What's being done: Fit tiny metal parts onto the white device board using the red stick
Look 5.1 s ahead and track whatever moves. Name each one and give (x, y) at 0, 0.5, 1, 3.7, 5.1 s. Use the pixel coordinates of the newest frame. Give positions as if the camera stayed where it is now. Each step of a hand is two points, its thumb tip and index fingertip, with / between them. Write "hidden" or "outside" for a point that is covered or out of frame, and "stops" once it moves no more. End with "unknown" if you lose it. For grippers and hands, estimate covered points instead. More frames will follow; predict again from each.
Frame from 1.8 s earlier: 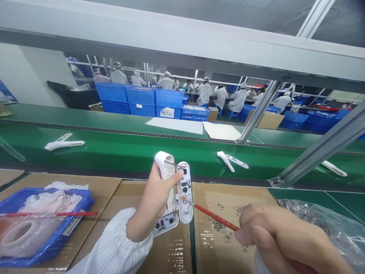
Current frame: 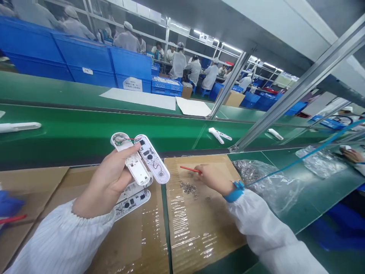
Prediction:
thin red brush stick: (201, 172) (198, 171) (204, 172) (210, 162) (240, 184)
white device with circuit board: (141, 159) (141, 158) (143, 160) (147, 129) (147, 129)
white device with circuit board: (16, 126) (16, 126) (16, 126) (90, 124) (146, 148)
left hand: (143, 147)/(140, 145) (146, 146)/(142, 143) (145, 147)/(143, 144) (103, 117)/(99, 118) (149, 146)/(143, 137)
right hand: (197, 175)/(198, 177) (191, 175)/(191, 176) (204, 173)/(201, 176) (204, 155)/(194, 154) (224, 178)/(236, 183)

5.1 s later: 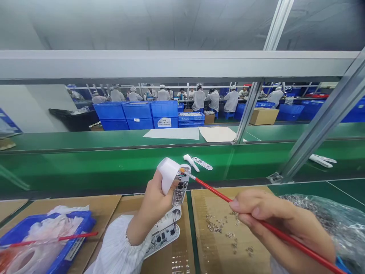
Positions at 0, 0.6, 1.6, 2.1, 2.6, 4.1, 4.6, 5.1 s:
thin red brush stick: (262, 222) (270, 217) (254, 228) (261, 217) (262, 213) hidden (220, 187) (200, 191)
right hand: (246, 214)/(254, 219) (256, 211)/(252, 218) (238, 221)/(242, 233) (235, 210)/(242, 218) (251, 213)/(253, 215) unknown

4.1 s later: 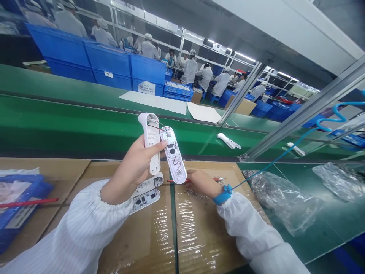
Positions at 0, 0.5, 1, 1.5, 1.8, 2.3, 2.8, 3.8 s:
thin red brush stick: hidden (209, 160) (189, 163) (186, 161) (184, 161) (180, 175) (186, 195) (190, 201)
white device with circuit board: (163, 148) (163, 149) (156, 149) (154, 149) (155, 150) (159, 150) (168, 155) (173, 155)
left hand: (170, 140)/(166, 133) (167, 142)/(163, 135) (161, 144)/(152, 135) (159, 146)/(148, 138) (162, 145)/(151, 136) (165, 145)/(159, 139) (173, 150)/(169, 140) (175, 148)/(172, 137)

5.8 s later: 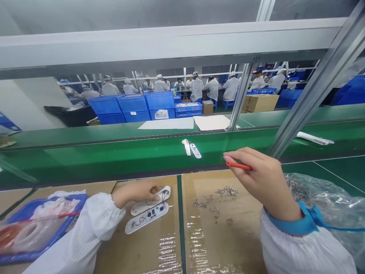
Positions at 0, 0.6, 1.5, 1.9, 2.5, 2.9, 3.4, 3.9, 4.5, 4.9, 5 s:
thin red brush stick: (241, 166) outside hidden (22, 264) (20, 223) outside outside outside outside outside outside
white device with circuit board: (148, 209) (142, 210) outside outside outside outside outside outside outside outside outside
left hand: (161, 198)/(158, 194) (140, 198)/(146, 188) outside/(98, 242) outside outside outside outside outside outside outside outside
right hand: (230, 159)/(225, 159) (282, 227)/(271, 220) unknown

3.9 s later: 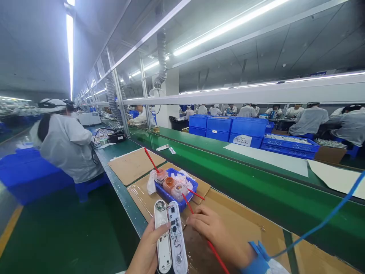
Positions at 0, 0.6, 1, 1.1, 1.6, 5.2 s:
thin red brush stick: (204, 233) (205, 233) (203, 232) (210, 238) (209, 236) outside
right hand: (194, 225)/(185, 224) (193, 225)/(186, 218) (191, 229)/(188, 220) (190, 229)/(189, 222) (193, 224)/(189, 223) outside

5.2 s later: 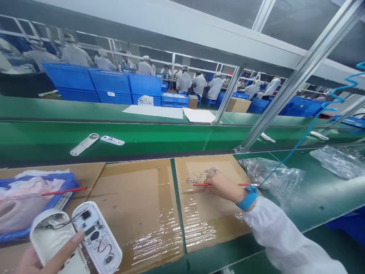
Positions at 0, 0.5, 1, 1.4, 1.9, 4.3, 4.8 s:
thin red brush stick: (222, 185) (221, 178) (209, 171) (201, 161) (196, 161) (238, 153) (235, 159)
white device with circuit board: hidden hidden (91, 235) (139, 174) (153, 145) (134, 130) (134, 130)
white device with circuit board: (96, 142) (96, 142) (96, 142) (96, 142) (96, 142) (167, 133) (167, 135)
right hand: (209, 187)/(208, 189) (207, 178)/(208, 180) (195, 170)/(197, 173) (191, 159)/(185, 164) (178, 156)/(175, 156) (268, 159)/(244, 157) (227, 150)/(219, 154)

